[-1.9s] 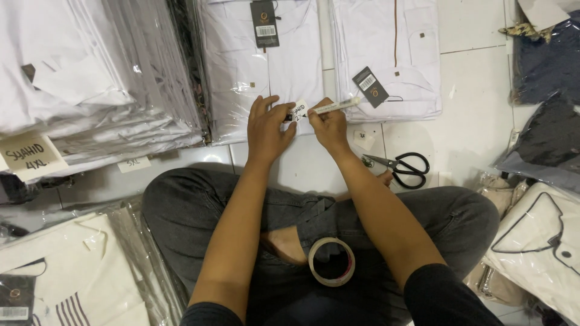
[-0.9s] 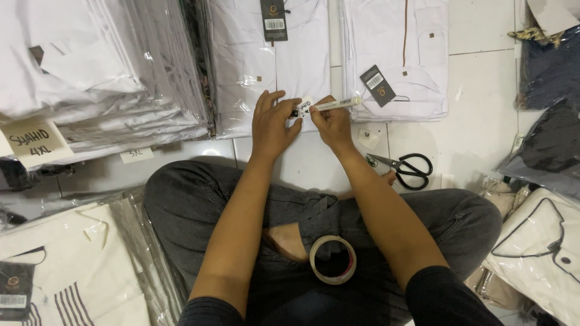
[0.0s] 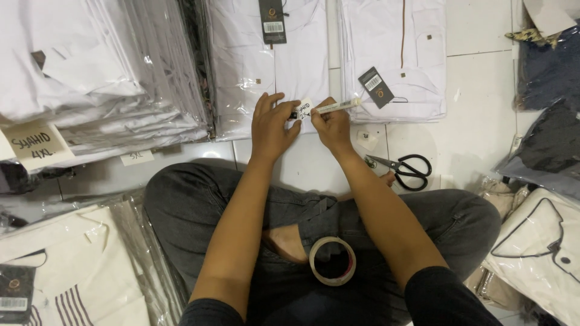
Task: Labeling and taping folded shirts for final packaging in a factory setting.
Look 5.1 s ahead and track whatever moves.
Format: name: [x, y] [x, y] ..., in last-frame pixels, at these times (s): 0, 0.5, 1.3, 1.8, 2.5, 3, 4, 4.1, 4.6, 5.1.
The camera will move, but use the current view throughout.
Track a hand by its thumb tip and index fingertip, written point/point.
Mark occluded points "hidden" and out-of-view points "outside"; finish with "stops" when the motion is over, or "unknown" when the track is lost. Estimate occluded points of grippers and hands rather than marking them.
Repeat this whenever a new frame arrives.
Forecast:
white marker pen: [336, 107] [341, 106] [338, 107] [346, 106] [408, 113] [381, 157] [364, 153] [354, 150] [333, 146] [338, 158]
black marker cap: [293, 116] [294, 115] [295, 116] [294, 116] [289, 116] [333, 163] [328, 164] [325, 159] [310, 155] [312, 144]
masking tape roll: [333, 261] [333, 261] [333, 261] [333, 261] [333, 261] [333, 261] [333, 261] [333, 261] [335, 252] [335, 198]
left hand: [298, 124]/[292, 122] [299, 124]/[295, 117] [299, 124]/[296, 116] [299, 124]/[298, 110] [288, 118]/[298, 104] [331, 167]/[330, 157] [324, 165]/[326, 161] [319, 160]/[319, 157] [315, 158]/[305, 153] [336, 203]/[340, 187]
right hand: [313, 110]/[315, 116] [317, 109]/[317, 113] [317, 110]/[318, 114] [323, 109]/[322, 112] [365, 117]/[364, 122] [348, 162]/[347, 159] [335, 160]/[338, 175] [339, 162]/[341, 167] [339, 244]/[333, 228] [340, 192]/[340, 188]

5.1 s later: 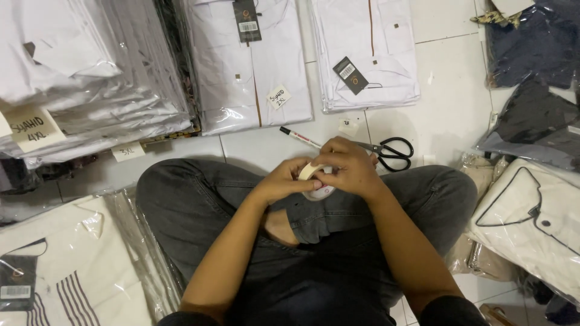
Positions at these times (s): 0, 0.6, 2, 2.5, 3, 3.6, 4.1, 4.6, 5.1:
masking tape roll: [315, 181] [303, 181] [312, 177] [318, 182] [318, 188] [317, 189] [317, 189] [315, 190] [314, 193]
black scissors: [388, 152] [388, 152] [388, 152] [388, 152] [388, 152] [384, 153] [387, 145] [372, 162] [355, 165]
left hand: [316, 185]/[320, 171] [288, 184]/[307, 174] [304, 174]/[313, 167] [319, 174]/[313, 150] [318, 176]/[315, 161] [309, 167]/[311, 169] stops
right hand: [317, 172]/[316, 168] [317, 173]/[308, 171] [329, 149]/[325, 161] [321, 150]/[324, 156] [325, 155]/[324, 157] [399, 163]/[389, 135] [394, 155]/[384, 137] [376, 185]/[366, 156] [358, 184]/[347, 161]

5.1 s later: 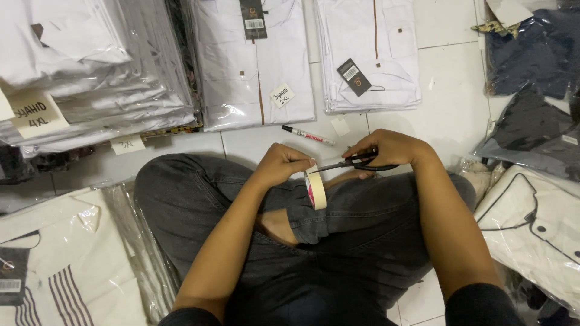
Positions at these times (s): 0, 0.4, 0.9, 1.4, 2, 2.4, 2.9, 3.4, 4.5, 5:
paper label marked SYAHID 2XL: [282, 96] [282, 96] [282, 96] [282, 96] [282, 96] [282, 96] [276, 95] [277, 96] [283, 123] [287, 135]
masking tape roll: [315, 189] [316, 189] [320, 195] [315, 194] [302, 173] [305, 159] [300, 149] [300, 151] [293, 173] [293, 173]
black scissors: [357, 162] [354, 163] [365, 158] [359, 151] [367, 152] stops
small piece of masking tape: hidden [312, 165] [312, 153] [302, 133] [296, 124] [285, 86] [275, 88] [275, 90] [283, 115] [285, 127]
left hand: [310, 164]/[312, 160] [310, 164]/[313, 161] [303, 149]/[309, 156] [296, 156]/[296, 134] [297, 157]/[291, 124] [306, 171]/[304, 158] [305, 168]/[301, 156] [305, 168]/[299, 156] [281, 123]/[273, 118] [282, 129]/[279, 127]
right hand: [360, 181]/[349, 158] [356, 179]/[346, 161] [367, 175]/[360, 152] [372, 150]/[356, 134] [305, 123]/[305, 118] [283, 87]/[286, 83] [277, 87]/[280, 83] [276, 89]/[280, 84] [287, 121]/[292, 95] [287, 125]/[290, 125]

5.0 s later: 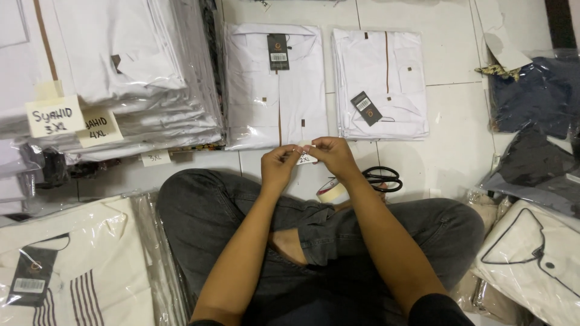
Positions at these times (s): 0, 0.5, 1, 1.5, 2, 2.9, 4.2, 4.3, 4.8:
paper label marked SYAHID 2XL: [306, 157] [296, 153] [284, 151] [287, 150] [286, 150] [284, 150] [282, 150] [282, 150] [286, 146]
small piece of masking tape: [304, 149] [293, 144] [284, 140] [286, 140] [286, 142] [285, 141] [281, 140] [281, 140] [286, 135]
left hand: [301, 151]/[299, 150] [286, 148]/[287, 146] [270, 137]/[272, 132] [282, 135]/[277, 133] [286, 133]/[277, 134] [284, 141]/[275, 134] [258, 148]/[245, 155] [246, 137]/[243, 151] [247, 129]/[251, 139]
right hand: [307, 148]/[309, 148] [304, 154]/[303, 152] [292, 157]/[292, 155] [294, 157]/[293, 155] [295, 157]/[292, 155] [293, 158]/[292, 157] [328, 124]/[336, 121] [326, 123]/[336, 119] [329, 118]/[335, 122]

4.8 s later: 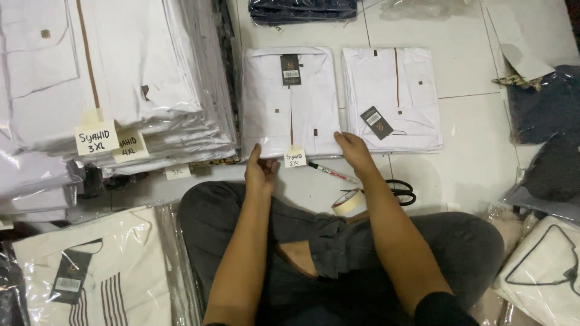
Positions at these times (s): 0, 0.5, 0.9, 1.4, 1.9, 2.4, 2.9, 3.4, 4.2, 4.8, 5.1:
paper label marked SYAHID 2XL: [295, 158] [310, 161] [326, 179] [342, 178] [310, 181] [105, 127] [88, 117] stops
small piece of masking tape: [295, 149] [309, 149] [324, 169] [340, 165] [310, 157] [103, 102] [76, 94] stops
bundle of bagged white shirts: [291, 103] [304, 111] [314, 129] [325, 124] [296, 60] [106, 7] [113, 4] [111, 3] [110, 3] [112, 26] [112, 26]
left hand: [257, 143]/[261, 153] [257, 145]/[257, 149] [264, 149]/[270, 156] [282, 146]/[280, 150] [203, 120]/[200, 117] outside/[24, 86] outside outside outside [160, 165]/[171, 157] [203, 166]/[186, 171]
right hand: [335, 132]/[342, 135] [350, 131]/[351, 131] [356, 133]/[363, 142] [380, 134]/[377, 140] [400, 93]/[385, 103] [188, 29]/[206, 68] [181, 6]/outside [190, 10]/outside [196, 35]/outside [318, 201]/[316, 174] [366, 216]/[358, 191]

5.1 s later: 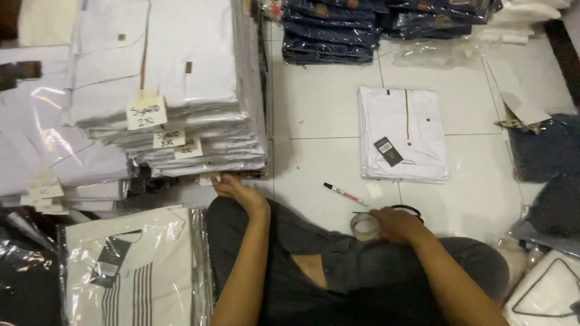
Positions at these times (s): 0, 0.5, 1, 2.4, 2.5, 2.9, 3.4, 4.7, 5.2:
white marker pen: [345, 194] [345, 194] [345, 194] [345, 194] [345, 194] [345, 194] [345, 194] [345, 194] [353, 204]
black marker cap: [328, 186] [328, 186] [328, 186] [328, 186] [328, 186] [328, 186] [328, 186] hidden [338, 202]
masking tape roll: [365, 226] [358, 210] [345, 208] [345, 214] stops
bundle of bagged white shirts with slanted tag: [402, 134] [402, 134] [412, 126] [330, 119] [330, 121] [328, 123] [346, 143] stops
small blank paper label: [374, 190] [374, 190] [374, 190] [382, 186] [383, 187] [393, 155] [384, 186] [345, 180] [345, 181]
left hand: [231, 172]/[215, 177] [355, 207]/[347, 204] [334, 202]/[334, 193] [315, 174]/[299, 169] [314, 168]/[291, 166] [314, 161]/[299, 158] [322, 179]/[310, 164] [340, 186]/[339, 182] [339, 184]/[339, 183]
right hand: [377, 237]/[370, 212] [365, 217]/[362, 214] [422, 158]/[414, 176] [381, 190]/[394, 188] [381, 192]/[393, 188] [386, 158]/[390, 160] [386, 180]/[389, 180] [364, 205]/[363, 206] [367, 208]/[363, 203]

